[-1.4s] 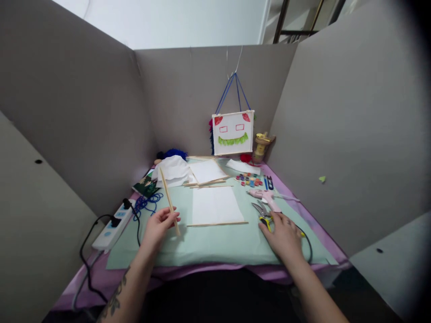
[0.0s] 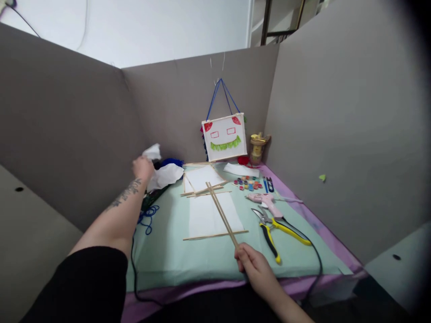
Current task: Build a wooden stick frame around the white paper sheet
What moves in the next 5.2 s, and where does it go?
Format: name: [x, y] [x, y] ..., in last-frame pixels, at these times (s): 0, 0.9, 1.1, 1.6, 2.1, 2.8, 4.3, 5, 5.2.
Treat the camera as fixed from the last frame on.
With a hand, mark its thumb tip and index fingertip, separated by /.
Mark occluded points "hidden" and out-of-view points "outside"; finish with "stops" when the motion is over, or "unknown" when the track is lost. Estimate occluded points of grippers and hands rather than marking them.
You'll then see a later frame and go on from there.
thin wooden stick: [224, 215] [207, 226] [208, 229] [233, 214] [237, 213] [236, 211] [233, 216] stops
thin wooden stick: [222, 216] [205, 227] [205, 229] [186, 226] [189, 230] [191, 233] [165, 224] stops
crumpled white tissue: [152, 153] [147, 183] stops
left hand: [155, 161]/[151, 161] [223, 249]/[225, 253] [220, 251]/[223, 254] [189, 235]/[193, 223] [194, 237]/[194, 224] [196, 240]/[197, 228] [226, 241]/[232, 236] stops
right hand: [238, 247]/[237, 261] [225, 260]/[229, 276] [220, 265]/[223, 274] [241, 240]/[239, 229] [246, 235]/[241, 223] [243, 228]/[239, 219] [235, 253]/[227, 243] [237, 248]/[233, 250] [238, 249]/[234, 251]

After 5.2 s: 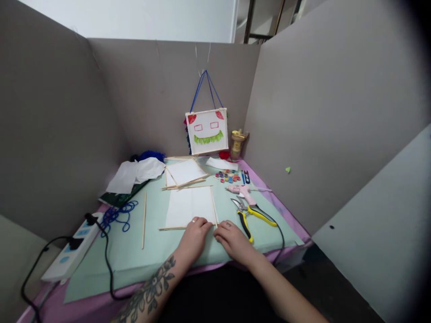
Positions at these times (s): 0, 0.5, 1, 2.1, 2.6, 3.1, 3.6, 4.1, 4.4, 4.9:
yellow-handled cutting pliers: [246, 213] [246, 213] [246, 213] [246, 213] [242, 218] [257, 213] [239, 219] [236, 217] [235, 216] [233, 216]
left hand: [207, 231]/[213, 226] [207, 230]/[213, 226] [208, 229]/[211, 229] [208, 227]/[218, 221] [208, 228]/[218, 221] [211, 227]/[214, 223] [220, 235]/[214, 237] stops
right hand: [218, 236]/[214, 239] [218, 234]/[214, 237] [221, 234]/[220, 232] [240, 232]/[253, 213] [246, 238]/[252, 215] [261, 227]/[254, 211] [252, 230]/[252, 225] [250, 228]/[250, 222] [248, 227]/[248, 220] [247, 229]/[246, 220]

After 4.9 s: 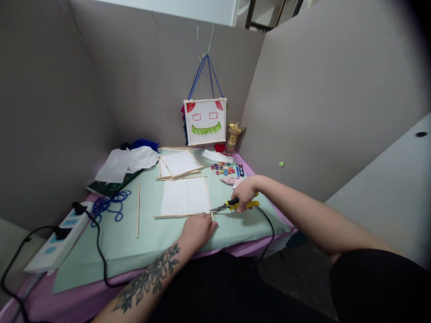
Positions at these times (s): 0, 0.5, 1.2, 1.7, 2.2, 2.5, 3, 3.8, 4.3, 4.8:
yellow-handled cutting pliers: [230, 205] [234, 207] [220, 218] [228, 216] [223, 213] [221, 212] [262, 186] [254, 200] [256, 202] [253, 206]
thin wooden stick: [209, 200] [211, 200] [214, 179] [235, 181] [225, 182] [200, 172] [200, 172] [191, 164] [187, 159] [137, 183]
left hand: [215, 223]/[209, 225] [215, 221]/[208, 228] [195, 209]/[196, 213] [207, 207]/[207, 208] [203, 204]/[204, 206] [196, 206]/[194, 209] [243, 249]/[243, 232] unknown
right hand: [242, 218]/[241, 210] [247, 219]/[245, 211] [221, 232]/[217, 223] [225, 231]/[221, 220] [220, 227]/[218, 220] [217, 220]/[217, 217] [255, 194]/[251, 185] [250, 212]/[241, 199] [252, 212]/[243, 201] [250, 214]/[239, 200]

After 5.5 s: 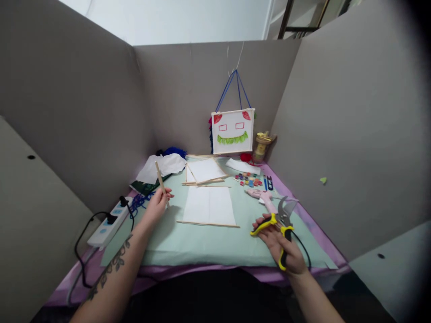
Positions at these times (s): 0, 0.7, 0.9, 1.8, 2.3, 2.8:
yellow-handled cutting pliers: [280, 225] [241, 217] [224, 221] [252, 219] [310, 252] [324, 251]
thin wooden stick: [162, 184] [187, 192] [196, 198] [221, 199] [265, 221] [259, 219]
thin wooden stick: [162, 186] [186, 191] [196, 197] [225, 199] [270, 221] [260, 218]
left hand: [170, 192]/[171, 192] [177, 213]/[182, 216] [168, 217]/[177, 214] [203, 205]/[207, 205] [253, 224]/[254, 222] [247, 221]/[252, 223]
right hand: [277, 230]/[264, 213] [238, 234]/[237, 210] [220, 235]/[218, 217] [246, 231]/[245, 220] [299, 262]/[297, 250] [312, 256]/[312, 246]

